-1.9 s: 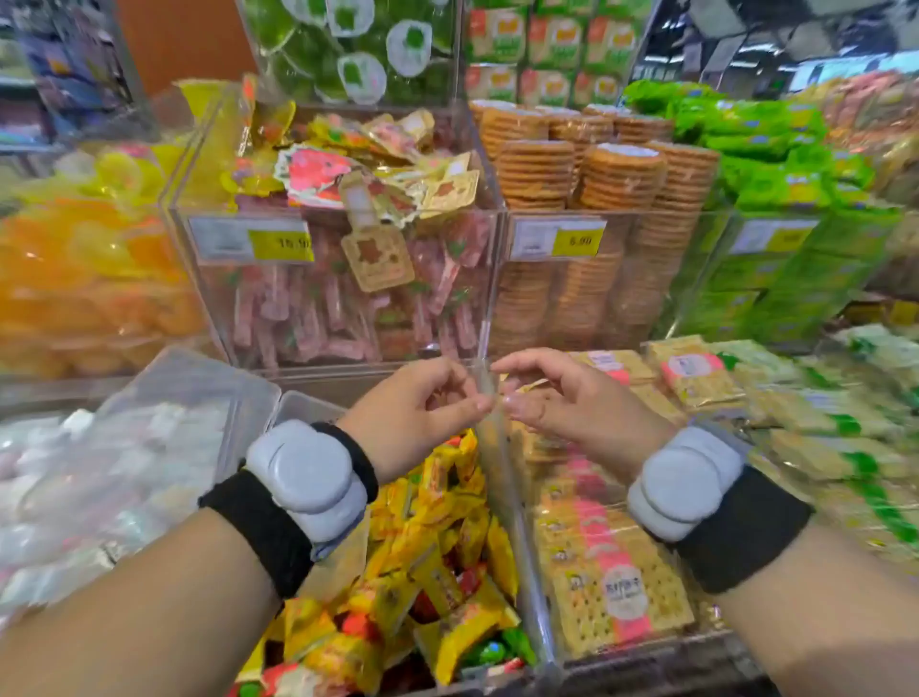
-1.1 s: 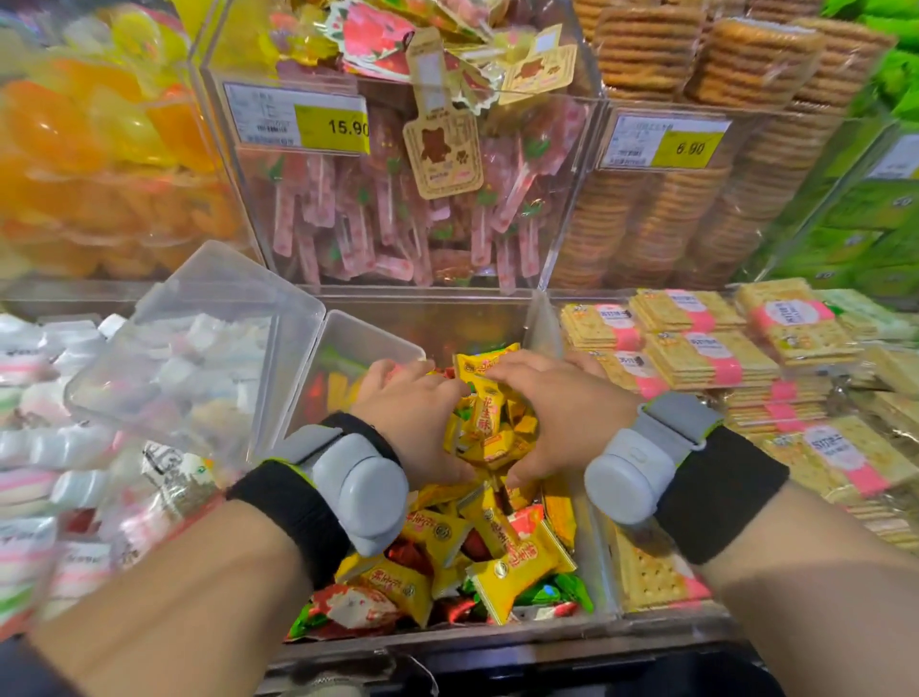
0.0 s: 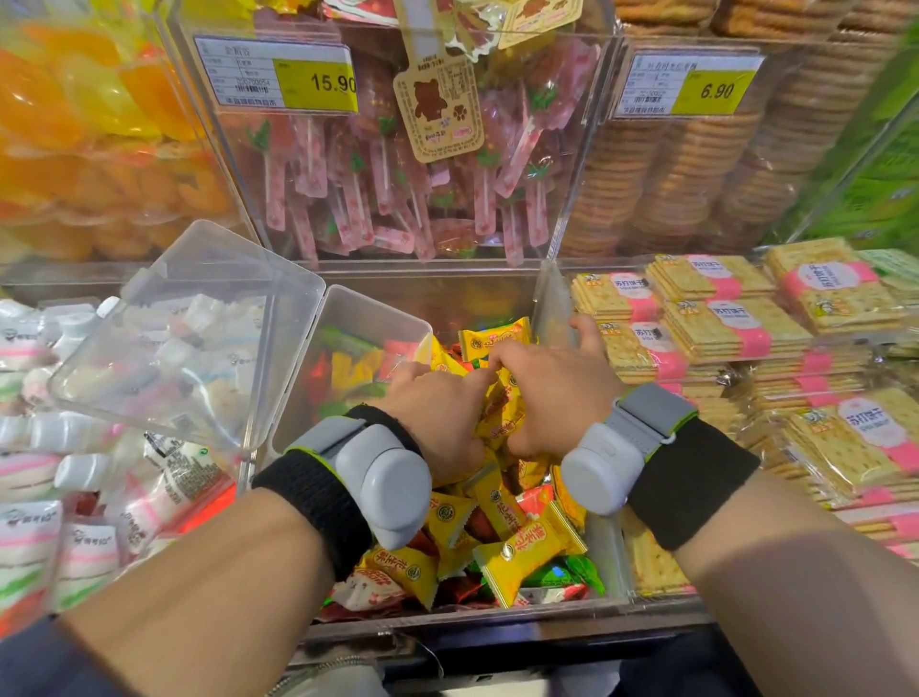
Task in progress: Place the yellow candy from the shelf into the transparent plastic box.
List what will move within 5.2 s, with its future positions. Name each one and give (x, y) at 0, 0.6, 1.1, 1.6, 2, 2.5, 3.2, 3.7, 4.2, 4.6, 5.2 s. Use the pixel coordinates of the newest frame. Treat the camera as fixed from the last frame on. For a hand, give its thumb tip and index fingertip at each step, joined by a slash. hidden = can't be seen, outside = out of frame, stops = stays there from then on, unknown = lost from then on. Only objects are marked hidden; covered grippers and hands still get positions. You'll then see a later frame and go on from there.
handful of yellow candies: (497, 402) (511, 391) (511, 346) (422, 340) (384, 343) (381, 346) (387, 347) (392, 384) (366, 393) stops
left hand: (480, 422)/(494, 358) (500, 413)/(501, 352) (505, 354)/(513, 299) (406, 306)/(416, 287) (367, 305)/(383, 303) (369, 352)/(360, 283) (377, 366)/(356, 269) (380, 363)/(371, 269) (447, 393)/(462, 287) (513, 429)/(518, 321) (524, 478)/(514, 393)
right hand: (508, 443)/(496, 371) (508, 427)/(507, 357) (489, 379)/(493, 287) (403, 376)/(420, 282) (376, 378)/(376, 300) (381, 382)/(377, 306) (388, 384)/(368, 301) (402, 367)/(374, 298) (479, 361)/(475, 276) (532, 348)/(526, 307) (531, 337)/(513, 357)

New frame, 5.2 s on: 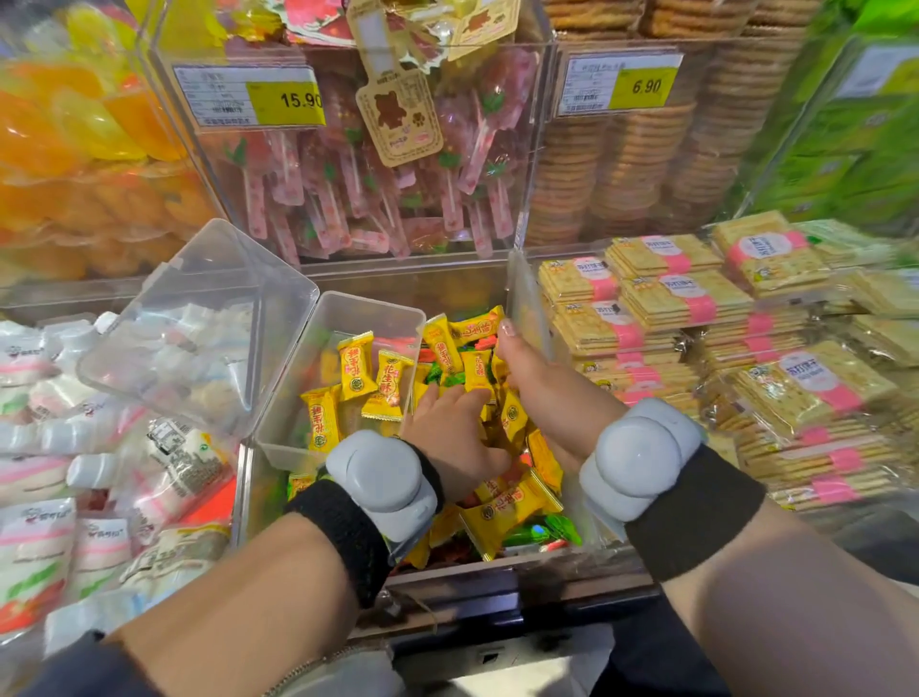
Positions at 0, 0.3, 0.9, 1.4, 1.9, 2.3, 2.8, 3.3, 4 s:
handful of yellow candies: hidden (499, 410) (497, 415) (503, 418) (501, 398) (484, 386) (478, 372) (454, 360) (416, 368)
left hand: (504, 449)/(491, 373) (510, 451)/(490, 378) (521, 463)/(492, 380) (534, 457)/(502, 360) (521, 428)/(506, 333) (503, 415)/(485, 318) (494, 381)/(476, 316) (468, 364)/(463, 316) (429, 340)/(420, 293)
right hand: (498, 317)/(487, 340) (525, 311)/(501, 348) (521, 328)/(492, 351) (537, 318)/(491, 333) (542, 310)/(494, 321) (518, 318)/(498, 317) (487, 377)/(491, 325) (464, 363)/(474, 312) (421, 344)/(426, 303)

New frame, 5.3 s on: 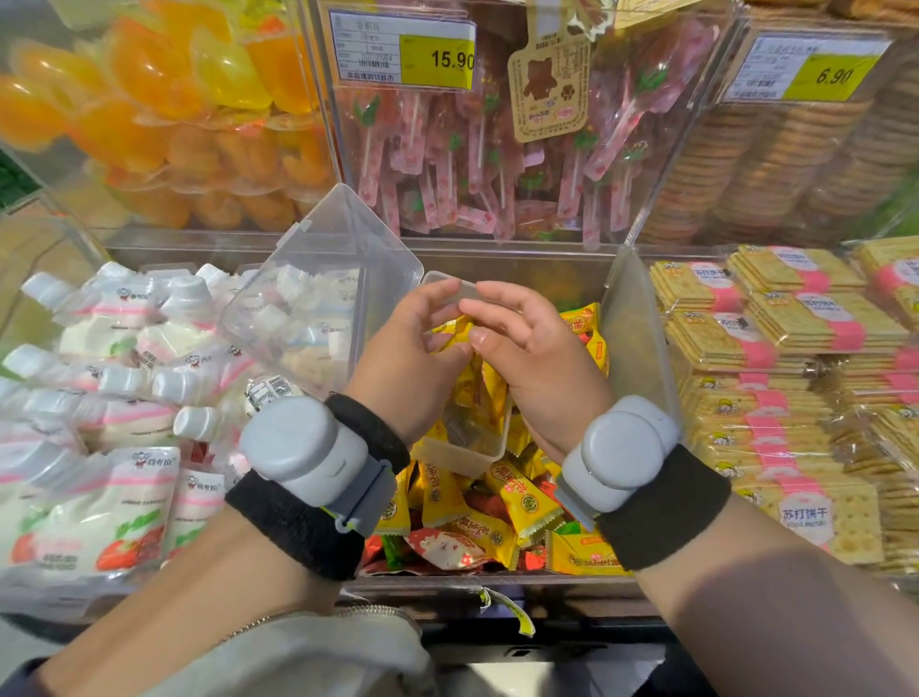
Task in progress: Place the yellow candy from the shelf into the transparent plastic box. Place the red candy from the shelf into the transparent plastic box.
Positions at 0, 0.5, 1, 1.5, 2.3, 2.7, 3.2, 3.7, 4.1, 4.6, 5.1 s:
handful of yellow candies: (465, 359) (469, 395) (469, 395) (469, 395) (469, 395) (469, 395) hidden hidden hidden hidden hidden
left hand: (474, 342)/(464, 280) (445, 337)/(453, 264) (506, 373)/(497, 303) (469, 368)/(485, 292) (601, 403)/(618, 325) (637, 485)/(637, 367) (589, 438)/(598, 360) (552, 450)/(555, 401) (559, 456)/(546, 417) (541, 444)/(530, 423) (539, 443)/(543, 415)
right hand: (471, 336)/(470, 289) (492, 316)/(477, 284) (512, 308)/(499, 276) (543, 325)/(528, 296) (628, 380)/(636, 318) (635, 428)/(627, 336) (609, 422)/(593, 349) (581, 487)/(564, 385) (572, 490)/(564, 410) (573, 478)/(560, 416) (567, 485)/(548, 401)

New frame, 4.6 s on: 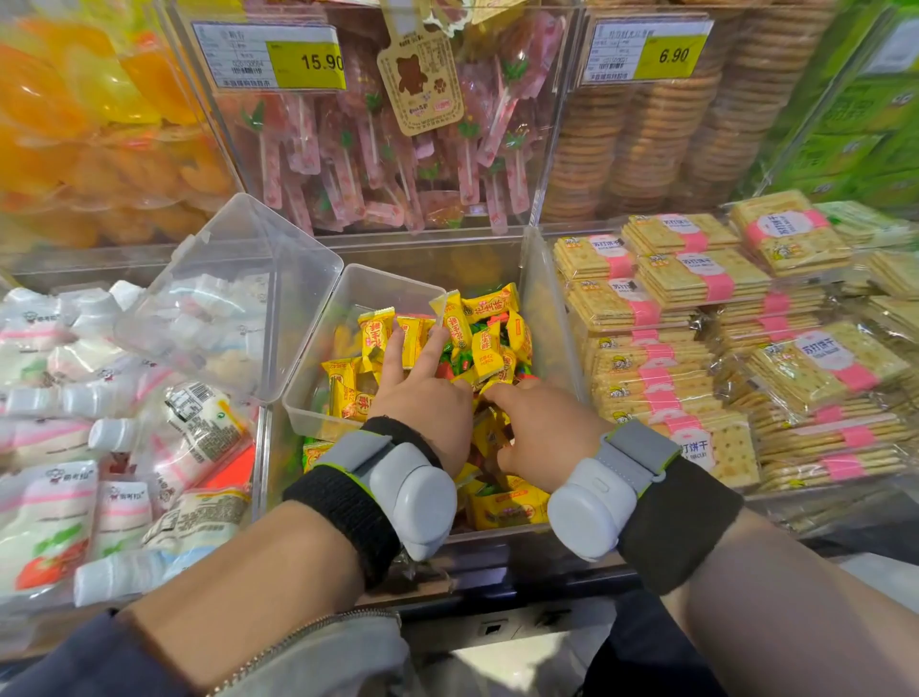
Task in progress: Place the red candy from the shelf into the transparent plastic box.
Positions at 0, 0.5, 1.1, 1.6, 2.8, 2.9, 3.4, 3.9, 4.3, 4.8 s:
handful of yellow candies: (485, 431) (485, 426) (488, 410) (488, 383) (425, 302) (417, 300) (381, 288) (371, 292) (373, 295) (377, 313)
left hand: (464, 418)/(455, 401) (462, 417)/(466, 391) (461, 411)/(464, 381) (469, 384)/(470, 348) (435, 315)/(426, 262) (429, 314)/(414, 251) (391, 305)/(370, 235) (384, 308)/(358, 237) (380, 317)/(362, 239) (381, 328)/(371, 260)
right hand: (495, 445)/(482, 391) (488, 452)/(467, 377) (489, 434)/(477, 379) (488, 406)/(488, 348) (440, 322)/(446, 238) (433, 317)/(443, 235) (399, 307)/(409, 226) (383, 304)/(388, 229) (380, 309)/(379, 239) (388, 320)/(383, 260)

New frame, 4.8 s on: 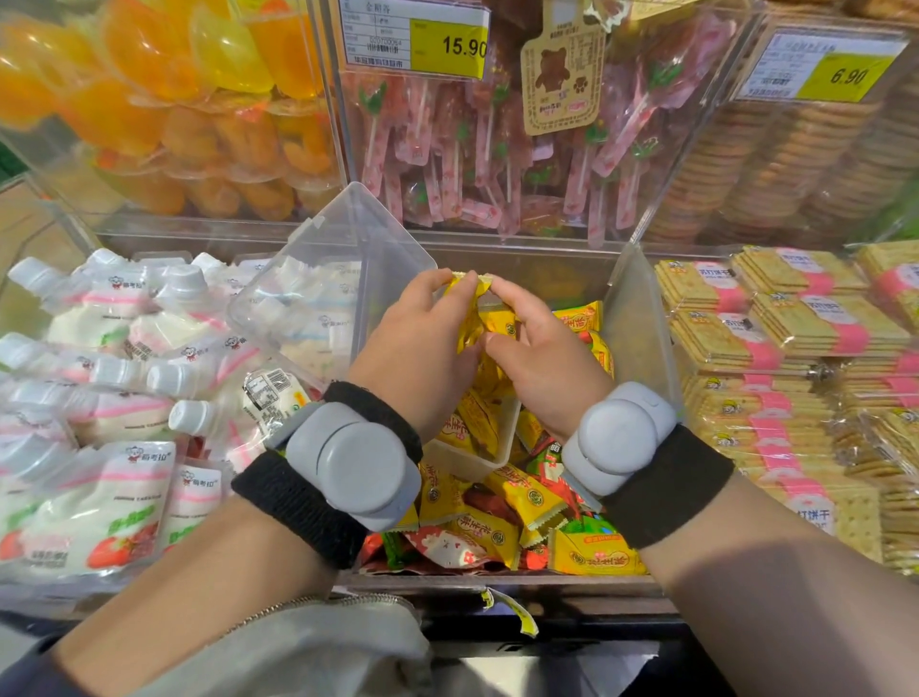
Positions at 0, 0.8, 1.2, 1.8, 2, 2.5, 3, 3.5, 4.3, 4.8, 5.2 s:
handful of yellow candies: (480, 325) (476, 365) stops
handful of yellow candies: hidden hidden hidden hidden hidden hidden (592, 376) (592, 376) (587, 377) (590, 372) (599, 355)
left hand: (477, 339)/(473, 266) (471, 348)/(489, 307) (534, 369)/(547, 320) (610, 421)/(623, 349) (626, 432)/(635, 344) (606, 425)/(595, 339) (586, 428)/(584, 355) (585, 433)/(577, 357) (597, 432)/(589, 359) (593, 431)/(593, 351) (598, 420)/(609, 334)
right hand: (483, 331)/(483, 266) (530, 347)/(532, 271) (572, 355)/(578, 276) (655, 364)/(665, 282) (661, 360)/(671, 287) (692, 331)/(676, 289) (671, 303)/(638, 281) (617, 313)/(599, 329) (612, 326)/(574, 348) (623, 334)/(576, 361) (642, 312)/(593, 328)

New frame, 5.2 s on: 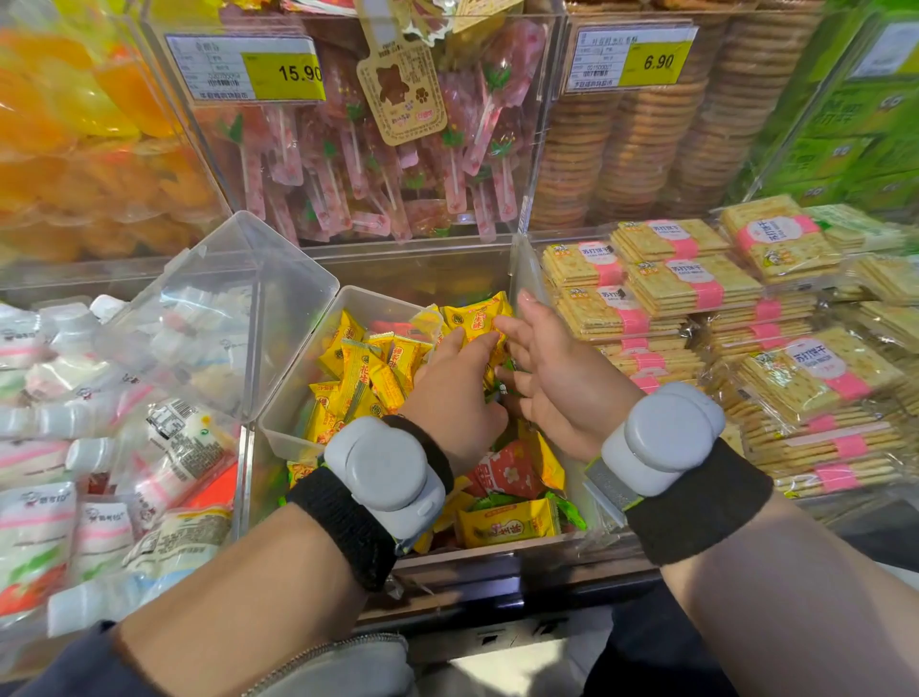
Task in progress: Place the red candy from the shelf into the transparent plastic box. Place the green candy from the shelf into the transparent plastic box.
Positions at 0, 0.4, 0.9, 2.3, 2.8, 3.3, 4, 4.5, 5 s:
handful of yellow candies: (487, 341) (477, 314) (461, 297) (375, 282) (377, 303) (385, 329) (400, 332) stops
left hand: (492, 400)/(495, 320) (491, 381)/(492, 301) (474, 363)/(475, 285) (400, 338)/(404, 266) (400, 349)/(405, 287) (414, 343)/(412, 309) (433, 343)/(433, 306) (470, 357)/(470, 308) (518, 389)/(525, 335)
right hand: (509, 295)/(485, 316) (516, 279)/(489, 290) (502, 271)/(477, 271) (428, 252)/(403, 254) (430, 265)/(400, 275) (445, 280)/(414, 288) (480, 274)/(447, 278) (532, 271)/(491, 273) (556, 280)/(511, 289)

